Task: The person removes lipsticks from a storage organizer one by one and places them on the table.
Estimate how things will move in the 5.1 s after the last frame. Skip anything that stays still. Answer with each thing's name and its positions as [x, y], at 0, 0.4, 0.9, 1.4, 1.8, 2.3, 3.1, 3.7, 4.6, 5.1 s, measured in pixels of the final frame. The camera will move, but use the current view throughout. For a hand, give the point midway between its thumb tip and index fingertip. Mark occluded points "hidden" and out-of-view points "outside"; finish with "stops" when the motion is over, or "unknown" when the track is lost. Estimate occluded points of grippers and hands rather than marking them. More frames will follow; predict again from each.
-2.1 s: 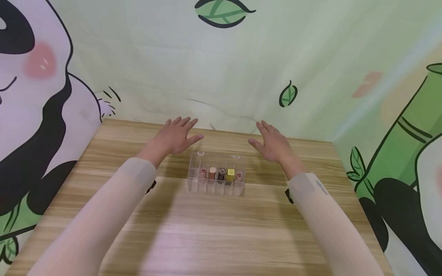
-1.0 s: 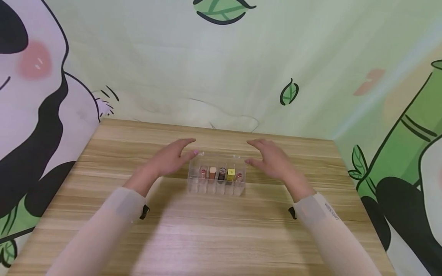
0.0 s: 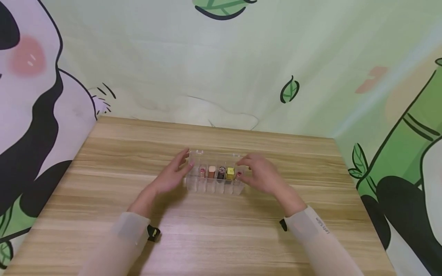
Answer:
small rose-gold lipstick: [239, 176] [239, 176] [239, 175] [238, 175] [238, 175] [240, 171] [241, 167] [245, 160] [255, 157] [255, 160]
right hand: [233, 169] [232, 170] [233, 170] [233, 170] [234, 169] [235, 166] [236, 160] [241, 152] [250, 149] [250, 153]

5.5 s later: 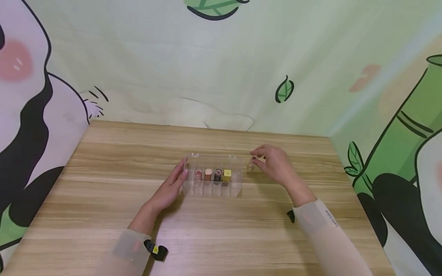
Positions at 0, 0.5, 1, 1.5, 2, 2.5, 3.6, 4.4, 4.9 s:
right hand: [246, 157] [245, 160] [243, 162] [243, 163] [243, 163] [243, 162] [232, 167] [223, 171] [221, 172]

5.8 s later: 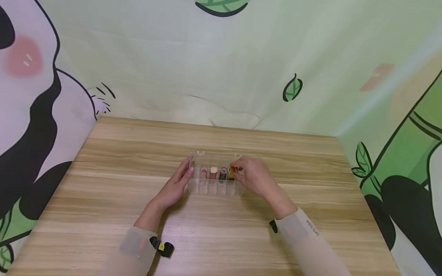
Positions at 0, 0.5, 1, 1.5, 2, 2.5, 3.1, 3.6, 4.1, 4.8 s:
square gold and black lipstick: [233, 172] [233, 171] [234, 170] [235, 168] [237, 165] [244, 157] [258, 151] [264, 152] [268, 155] [269, 158]
right hand: [228, 168] [228, 167] [229, 164] [231, 161] [234, 159] [243, 152] [255, 147] [260, 147] [263, 149] [264, 153]

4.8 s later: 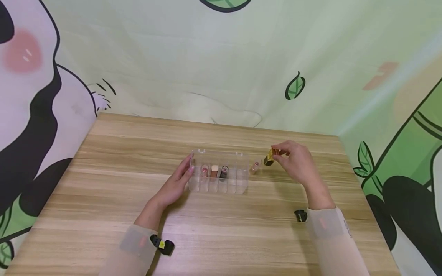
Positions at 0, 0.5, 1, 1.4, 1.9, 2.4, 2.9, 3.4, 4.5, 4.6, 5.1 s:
square gold and black lipstick: [271, 157] [268, 162] [267, 165] stops
right hand: [266, 151] [264, 156] [262, 159] [260, 160] [260, 160] [261, 160] [259, 158] [253, 158] [225, 166] [223, 167] [220, 168]

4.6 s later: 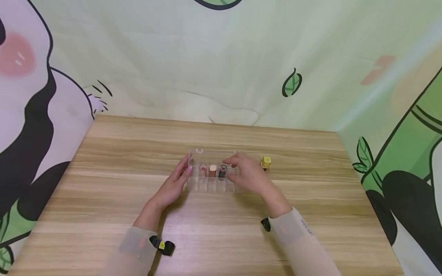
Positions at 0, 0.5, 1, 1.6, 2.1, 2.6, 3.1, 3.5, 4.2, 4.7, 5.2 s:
round black lipstick: [222, 172] [222, 172] [222, 171] [222, 171] [222, 170] [225, 165] [231, 160] [237, 155] [253, 150] [263, 150] [269, 150]
right hand: [222, 166] [219, 167] [217, 166] [217, 165] [218, 163] [221, 157] [228, 152] [233, 148] [250, 143] [259, 142] [265, 143]

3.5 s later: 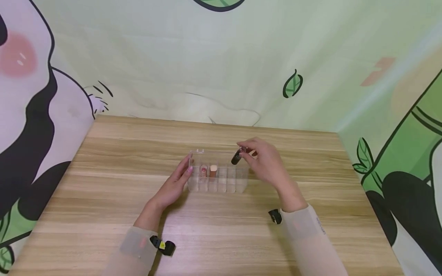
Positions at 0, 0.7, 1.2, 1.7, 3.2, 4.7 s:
round black lipstick: [238, 156] [253, 151] [263, 150] [269, 150] [277, 159] [274, 165]
right hand: [234, 148] [251, 144] [260, 143] [265, 143] [272, 151] [269, 158]

